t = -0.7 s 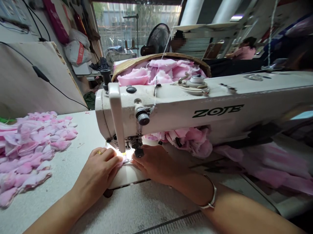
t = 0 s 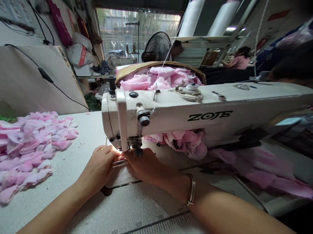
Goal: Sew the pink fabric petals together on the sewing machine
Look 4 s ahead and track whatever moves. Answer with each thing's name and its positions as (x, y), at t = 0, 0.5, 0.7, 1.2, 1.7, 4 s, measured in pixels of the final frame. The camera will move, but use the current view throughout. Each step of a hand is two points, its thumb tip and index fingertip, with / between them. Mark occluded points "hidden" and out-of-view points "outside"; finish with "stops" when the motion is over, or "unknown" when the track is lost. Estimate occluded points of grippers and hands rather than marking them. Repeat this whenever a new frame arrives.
pink fabric petal piece: (119, 155) (117, 159) (117, 156) (120, 162) (119, 157) (123, 157)
metal tweezers: (120, 163) (124, 170) (118, 170) (121, 183) (125, 186) hidden
left hand: (118, 158)/(120, 161) (119, 159)/(122, 159) (118, 155)/(118, 160) (119, 163)/(121, 164) (120, 169)/(127, 164) (121, 165)/(126, 162)
right hand: (130, 160)/(125, 156) (129, 165)/(128, 164) (129, 162)/(125, 161) (132, 170)/(127, 173) (134, 176)/(129, 177) unknown

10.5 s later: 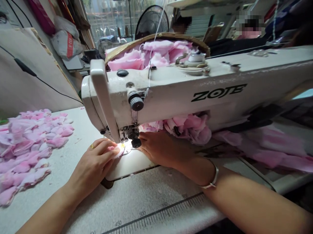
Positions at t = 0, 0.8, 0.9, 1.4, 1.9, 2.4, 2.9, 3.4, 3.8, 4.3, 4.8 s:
pink fabric petal piece: (117, 149) (114, 145) (114, 144) (116, 145) (119, 147) (114, 146) (119, 148) (117, 150) (114, 145) (113, 144) (108, 145)
left hand: (115, 155)/(122, 151) (118, 163)/(128, 154) (119, 161)/(128, 152) (122, 156)/(126, 154) (122, 152)/(120, 154) (124, 157)/(124, 155) (122, 161)/(125, 153) (121, 161)/(124, 155) (122, 156)/(122, 150) (121, 157)/(123, 148) (107, 152)/(113, 151)
right hand: (144, 145)/(143, 147) (142, 149)/(140, 152) (143, 147)/(141, 151) (145, 146)/(144, 150) (145, 143)/(144, 145) (145, 144)/(144, 146) (142, 149)/(140, 150) (139, 151)/(137, 155) (143, 145)/(141, 150) (146, 145)/(143, 148) (142, 142)/(141, 143)

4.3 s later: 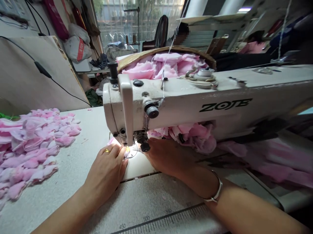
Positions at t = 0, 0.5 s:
left hand: (126, 159)/(128, 151) (112, 153)/(118, 153)

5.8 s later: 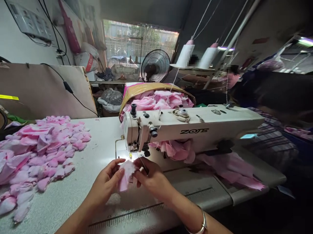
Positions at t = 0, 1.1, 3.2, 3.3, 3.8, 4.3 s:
single pink fabric petal: hidden hidden (57, 134) (56, 146) (106, 181) (107, 187)
metal tweezers: (144, 166) hidden (138, 179) (137, 179) (122, 170) (125, 175)
left hand: (125, 168)/(126, 160) (122, 172)/(124, 176) (49, 131)/(51, 132) (59, 140)/(59, 141) (102, 167)/(101, 165) (106, 179)/(101, 183)
right hand: (133, 171)/(133, 168) (132, 175)/(129, 171) (145, 175)/(132, 165) (140, 175)/(125, 165) (112, 179)/(118, 178) (117, 185)/(120, 186)

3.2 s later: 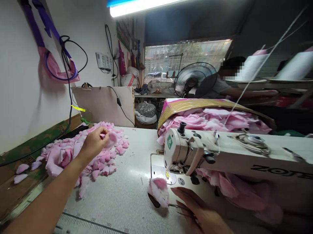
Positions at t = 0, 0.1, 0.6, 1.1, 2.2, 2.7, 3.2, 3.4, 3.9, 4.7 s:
pink fabric petal piece: (158, 192) (158, 192) (158, 192) (158, 192) (158, 192) (162, 185) stops
single pink fabric petal: (111, 138) (110, 147) (147, 195) (149, 202) (149, 186) (159, 191) (163, 196) (160, 197) (162, 197) (162, 199)
metal tweezers: (179, 209) (180, 209) (163, 190) (168, 197) (177, 209) (169, 222) (170, 222) (170, 223) (170, 224) hidden
left hand: (107, 135)/(108, 135) (113, 143)/(113, 144) (145, 179)/(143, 176) (149, 193)/(143, 194) (158, 188)/(155, 190) (159, 190)/(162, 189) (161, 191)/(166, 188) (157, 193)/(165, 190) (163, 195)/(165, 189) (161, 195)/(168, 189)
right hand: (189, 208)/(171, 188) (183, 205)/(166, 185) (152, 195)/(159, 197) (158, 205)/(162, 207) (186, 213)/(171, 198) (181, 216)/(167, 204) unknown

